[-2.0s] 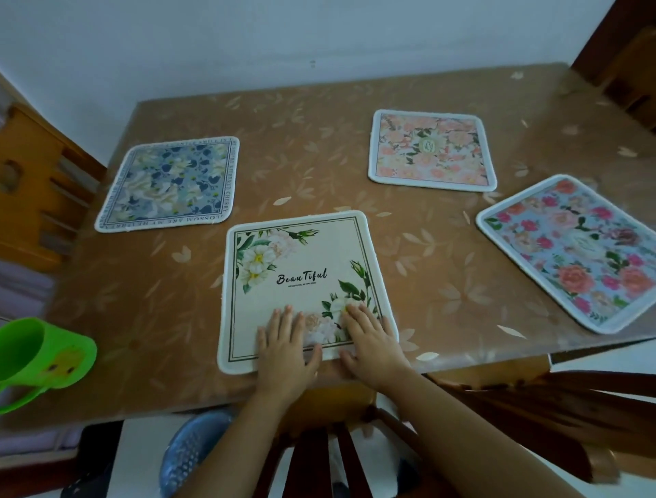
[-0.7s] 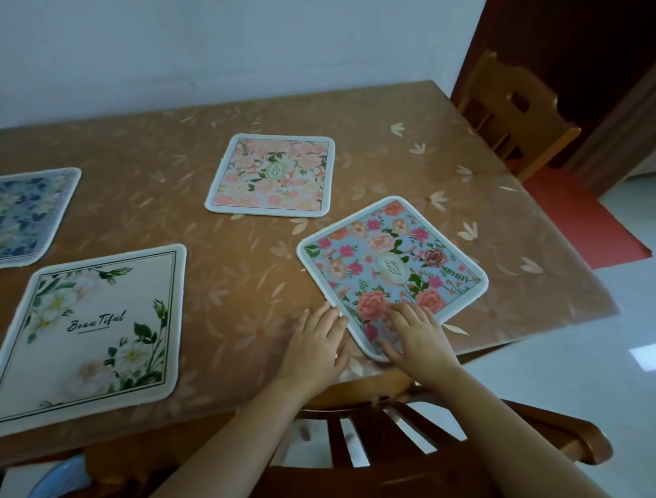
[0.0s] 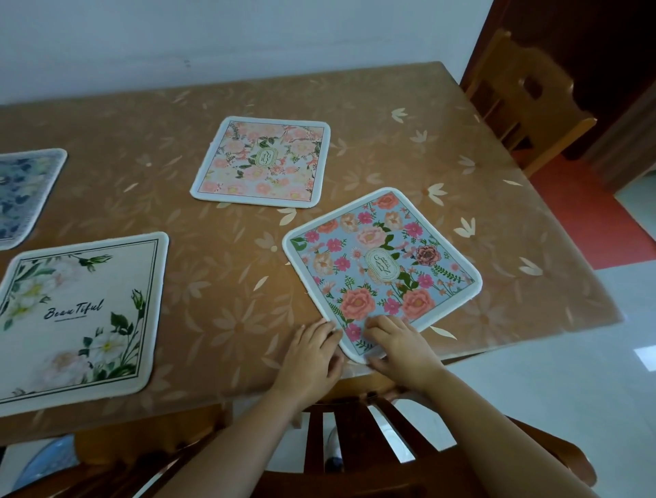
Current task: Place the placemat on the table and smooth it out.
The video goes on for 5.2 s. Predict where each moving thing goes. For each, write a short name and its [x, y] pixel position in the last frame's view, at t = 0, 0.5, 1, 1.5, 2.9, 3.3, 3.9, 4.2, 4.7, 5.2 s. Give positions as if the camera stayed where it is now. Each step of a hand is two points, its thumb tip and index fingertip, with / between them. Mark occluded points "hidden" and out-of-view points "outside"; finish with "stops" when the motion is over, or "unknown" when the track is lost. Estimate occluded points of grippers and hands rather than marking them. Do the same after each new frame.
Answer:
light blue placemat with pink roses: [381, 267] [381, 266] [378, 268] [354, 276] [343, 276] stops
left hand: [340, 352]/[340, 326] [347, 358]/[347, 337] [347, 349]/[347, 341] [275, 338]/[278, 336] [295, 360]/[294, 358] [295, 364]/[295, 360] [295, 363]/[295, 360] [297, 360]/[296, 358] [303, 364]/[305, 330] [328, 312]/[320, 273]
right hand: [365, 354]/[362, 330] [369, 364]/[370, 352] [353, 343]/[358, 344] [398, 339]/[395, 313] [393, 343]/[396, 334] [395, 343]/[398, 336] [393, 345]/[398, 337] [392, 346]/[398, 337] [381, 335]/[387, 302] [343, 310]/[339, 265]

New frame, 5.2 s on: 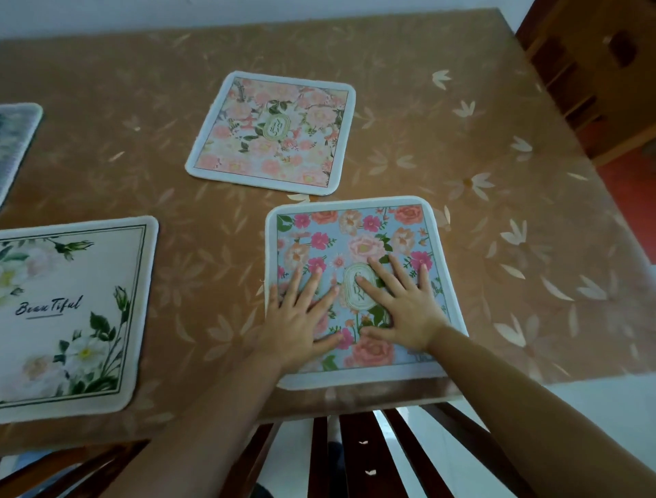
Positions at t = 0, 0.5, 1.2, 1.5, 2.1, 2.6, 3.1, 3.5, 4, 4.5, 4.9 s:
left hand: [342, 331]/[335, 282] [343, 255]/[334, 216] [342, 298]/[320, 258] [352, 366]/[333, 325] [369, 483]/[364, 426] outside outside outside outside outside outside
right hand: [360, 329]/[359, 274] [344, 247]/[344, 207] [368, 291]/[386, 254] [372, 344]/[386, 306] [410, 477]/[415, 423] outside outside outside outside outside outside

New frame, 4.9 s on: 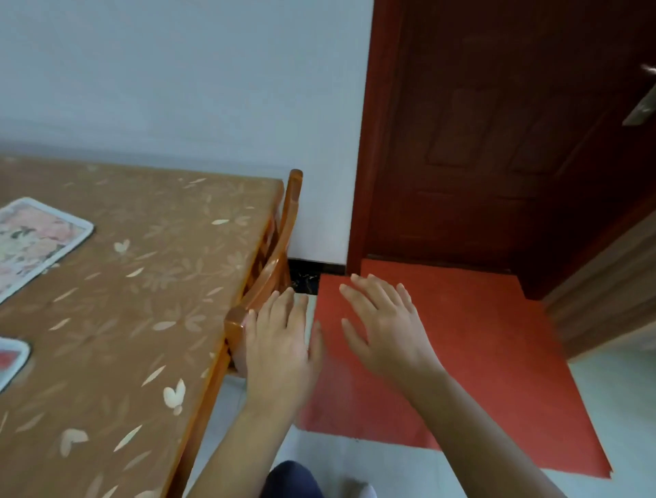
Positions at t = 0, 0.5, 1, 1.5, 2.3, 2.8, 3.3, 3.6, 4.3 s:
peach pink floral placemat: [33, 241] [33, 241] [33, 241] [33, 241] [3, 256] [3, 255] [37, 259] [75, 263] [143, 262]
left hand: [315, 319]/[303, 302] [190, 270]/[174, 253] [87, 260]/[72, 254] [58, 278]/[34, 268] [52, 269]/[37, 265] [39, 267]/[35, 262] [77, 264]/[76, 261] [119, 267]/[117, 263] [190, 268]/[187, 266]
right hand: [343, 314]/[341, 279] [208, 244]/[200, 221] [108, 233]/[94, 222] [65, 246]/[47, 238] [57, 261]/[53, 254] [54, 257]/[52, 254] [89, 254]/[85, 254] [129, 259]/[126, 258] [196, 261]/[193, 262]

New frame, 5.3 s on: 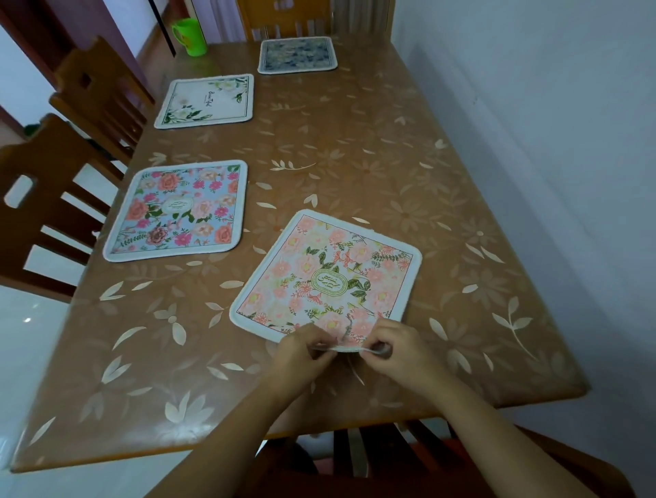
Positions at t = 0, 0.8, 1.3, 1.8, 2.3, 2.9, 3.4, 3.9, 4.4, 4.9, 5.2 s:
peach pink floral placemat: [328, 282] [316, 289] [321, 293] [366, 302] [353, 308] [341, 305] [332, 308] stops
left hand: [330, 349]/[332, 342] [323, 349]/[326, 349] [303, 378]/[310, 373] [303, 376]/[309, 370] [293, 420]/[295, 399] [279, 412]/[285, 405] [280, 398]/[276, 387] [278, 413]/[272, 406] [278, 413]/[273, 407] [279, 408]/[272, 406] [281, 410]/[274, 401]
right hand: [362, 349]/[365, 350] [330, 351]/[333, 343] [373, 335]/[374, 333] [389, 376]/[390, 368] [422, 371]/[420, 370] [408, 368]/[404, 367] [397, 378]/[395, 377] [409, 382]/[408, 381] [409, 382]/[409, 381] [409, 383]/[411, 380] [406, 382]/[410, 371]

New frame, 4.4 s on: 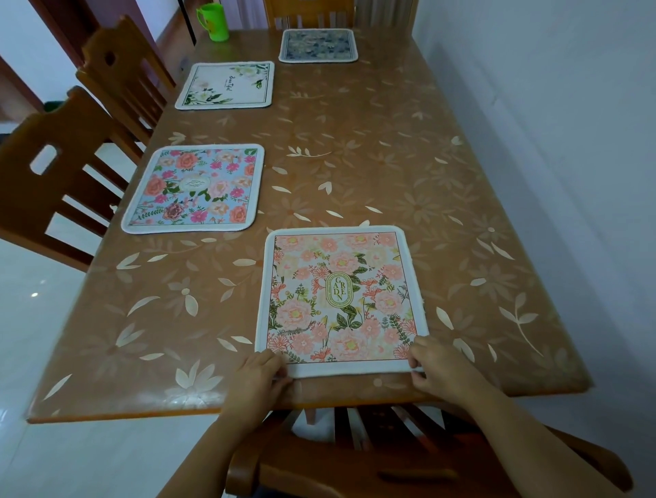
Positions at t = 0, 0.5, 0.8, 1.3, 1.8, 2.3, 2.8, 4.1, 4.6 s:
left hand: [284, 386]/[279, 380] [285, 382]/[279, 378] [286, 383]/[280, 375] [316, 348]/[304, 306] [323, 294]/[318, 261] [319, 249]/[302, 224] [331, 311]/[313, 273] [235, 337]/[233, 314] outside
right hand: [413, 366]/[413, 364] [413, 366]/[415, 363] [411, 366]/[414, 355] [380, 362]/[389, 307] [347, 295]/[348, 257] [349, 246]/[357, 220] [358, 291]/[372, 263] [293, 332]/[292, 308] [38, 366]/[35, 332]

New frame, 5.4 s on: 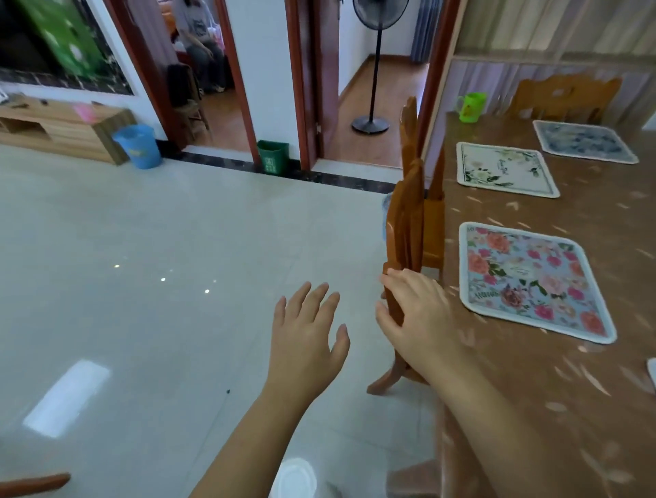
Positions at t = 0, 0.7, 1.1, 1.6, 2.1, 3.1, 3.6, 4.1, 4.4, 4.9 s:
left hand: [340, 327]/[333, 299] [299, 224]/[301, 204] [312, 185]/[318, 168] [373, 137]/[381, 125] [405, 114]/[415, 110] [462, 130]/[476, 128] [454, 154]/[465, 153] [454, 156]/[457, 152] stops
right hand: [377, 299]/[379, 273] [317, 208]/[330, 195] [329, 171]/[343, 162] [388, 127]/[402, 121] [418, 114]/[431, 110] [460, 133]/[473, 131] [460, 160]/[472, 163] [457, 169]/[462, 170] stops

